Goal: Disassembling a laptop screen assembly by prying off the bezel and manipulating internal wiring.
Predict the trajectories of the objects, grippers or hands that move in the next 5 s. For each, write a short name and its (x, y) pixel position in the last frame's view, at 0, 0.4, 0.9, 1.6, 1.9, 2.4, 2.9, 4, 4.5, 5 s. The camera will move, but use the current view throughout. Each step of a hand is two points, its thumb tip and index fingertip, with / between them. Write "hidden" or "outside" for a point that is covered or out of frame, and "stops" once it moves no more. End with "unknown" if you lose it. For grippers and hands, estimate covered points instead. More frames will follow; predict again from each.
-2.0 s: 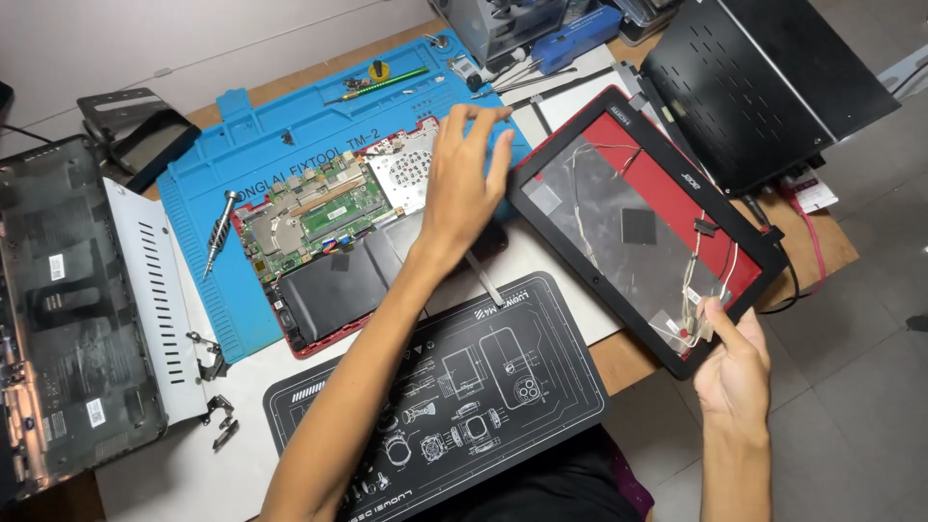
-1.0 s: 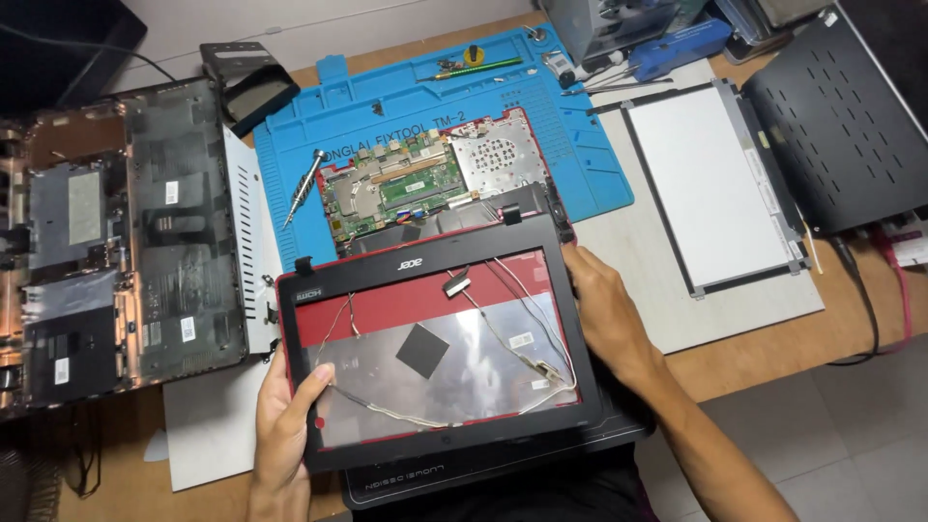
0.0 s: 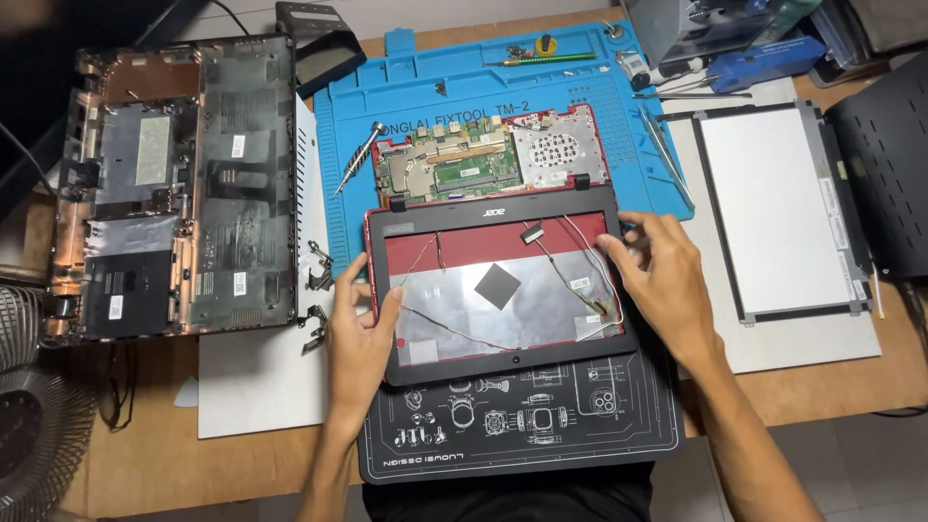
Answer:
black Acer screen bezel: (500, 284) (510, 278) (527, 275) (224, 218) (194, 212) stops
red laptop lid with foil and wires: (499, 286) (497, 289) (490, 287) (490, 287) (490, 287) (491, 284) (492, 282) (565, 366) (531, 260) (512, 277)
left hand: (389, 293)/(360, 258) (389, 304)/(369, 269) (381, 338)/(374, 304) (82, 342)/outside (46, 337)/outside (376, 339)/(361, 322) (379, 270)/(376, 241) (477, 239)/(486, 172) (449, 197)/(463, 184) (450, 214)/(466, 190)
right hand: (604, 240)/(622, 218) (622, 245)/(630, 215) (678, 217)/(663, 188) (315, 100)/(310, 54) (352, 119)/(340, 65) (580, 186)/(569, 175) (589, 189)/(592, 176) (596, 261)/(566, 238) (633, 248)/(633, 228) (538, 226)/(541, 201)

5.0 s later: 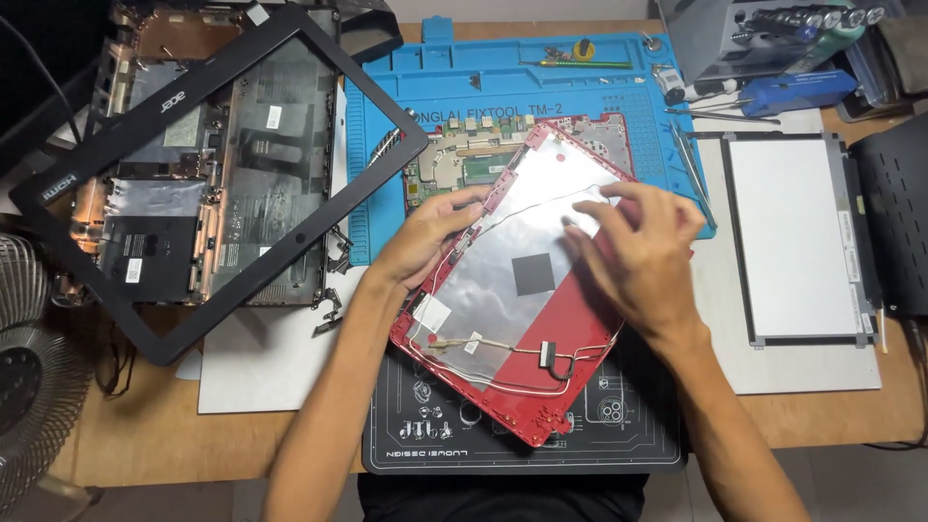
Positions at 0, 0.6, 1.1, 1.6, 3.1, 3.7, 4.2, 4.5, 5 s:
left hand: (482, 209)/(499, 187) (485, 213)/(507, 199) (486, 222)/(505, 205) (484, 255)/(506, 204) (485, 243)/(505, 207) (488, 244)/(494, 218) (495, 238)/(501, 217) (490, 236)/(501, 216) (493, 230)/(491, 225)
right hand: (572, 230)/(580, 206) (507, 234)/(509, 228) (517, 240)/(516, 234) (516, 234)/(514, 225) (507, 235)/(509, 230) (520, 217)/(520, 214) (509, 230)/(508, 226) (508, 231)/(506, 226) (517, 213)/(515, 207)

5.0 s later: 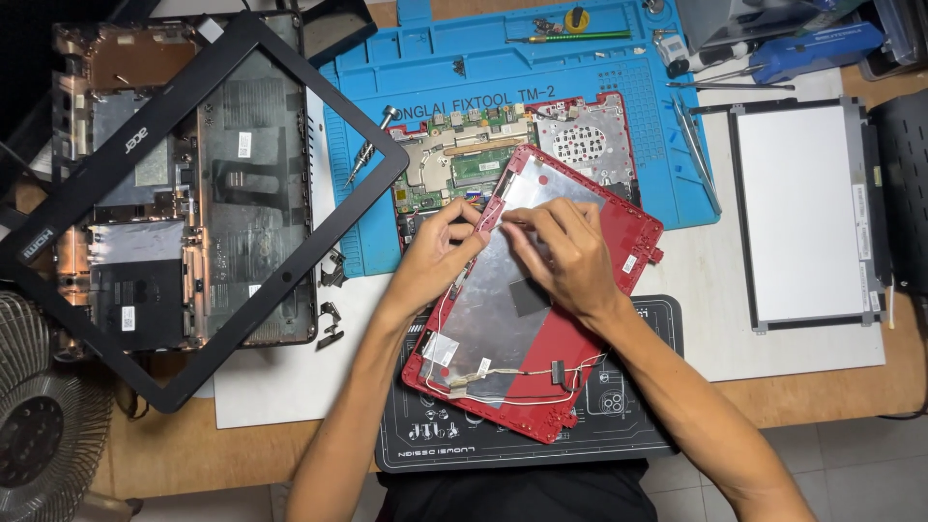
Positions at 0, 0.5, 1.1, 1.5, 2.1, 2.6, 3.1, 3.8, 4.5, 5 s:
red laptop lid with foil and wires: (531, 293) (532, 297) (531, 301) (530, 306) (534, 311) (532, 324) (534, 332) (535, 340) stops
left hand: (487, 236)/(485, 231) (486, 241)/(486, 234) (482, 240)/(483, 235) (487, 240)/(496, 228) (489, 240)/(490, 237) (485, 259)/(504, 214) (491, 239)/(495, 233) (496, 238)/(496, 238) (493, 235)/(504, 226) (491, 233)/(503, 229)

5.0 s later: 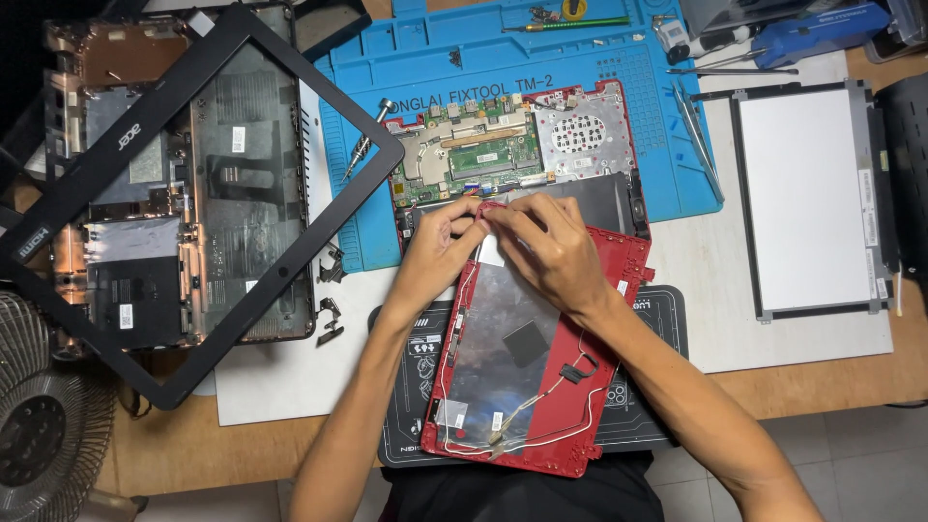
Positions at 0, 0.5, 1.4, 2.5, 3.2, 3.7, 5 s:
left hand: (490, 226)/(501, 221) (478, 217)/(489, 230) (481, 223)/(497, 206) (477, 225)/(494, 212) (486, 225)/(494, 218) (478, 224)/(480, 217) (462, 216)/(462, 210)

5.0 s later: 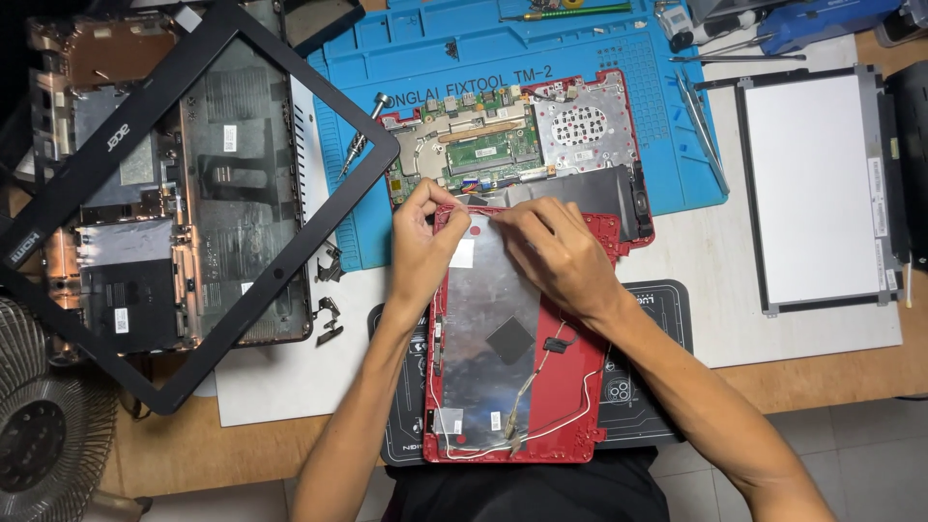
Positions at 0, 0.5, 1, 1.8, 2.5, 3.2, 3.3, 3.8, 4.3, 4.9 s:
left hand: (461, 213)/(460, 207) (462, 212)/(475, 200) (479, 224)/(473, 210) (475, 219)/(480, 218) (478, 218)/(473, 214) (477, 222)/(478, 211) (479, 224)/(477, 215) (477, 226)/(484, 213) (475, 222)/(491, 221) (468, 222)/(491, 218)

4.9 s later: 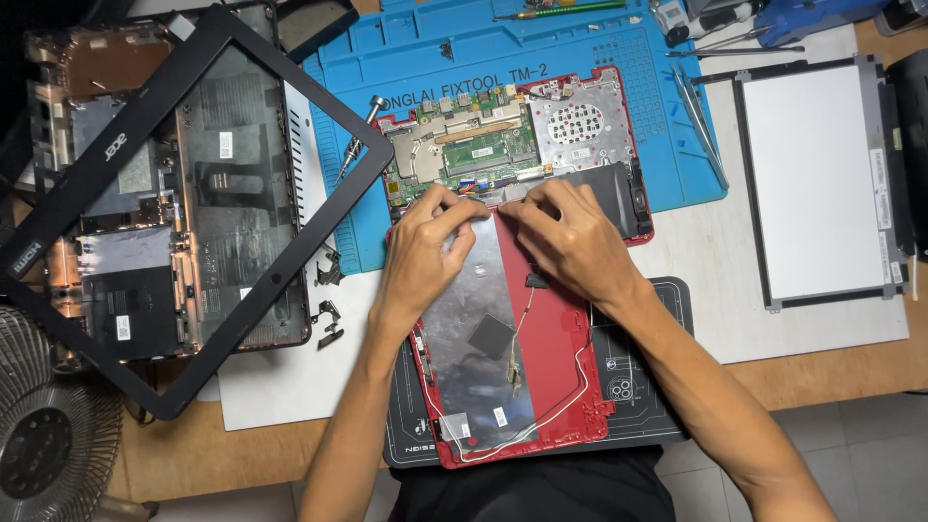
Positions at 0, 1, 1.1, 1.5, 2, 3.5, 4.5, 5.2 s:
left hand: (465, 223)/(488, 218) (481, 200)/(488, 204) (486, 207)/(490, 207) (485, 208)/(486, 208) (480, 207)/(482, 209) (491, 207)/(490, 210) (508, 197)/(511, 207) (505, 191)/(501, 197)
right hand: (521, 222)/(510, 211) (519, 217)/(496, 207) (519, 215)/(497, 208) (522, 203)/(516, 194) (517, 212)/(519, 208) (526, 202)/(523, 198) (529, 194)/(522, 191) (535, 198)/(524, 195)

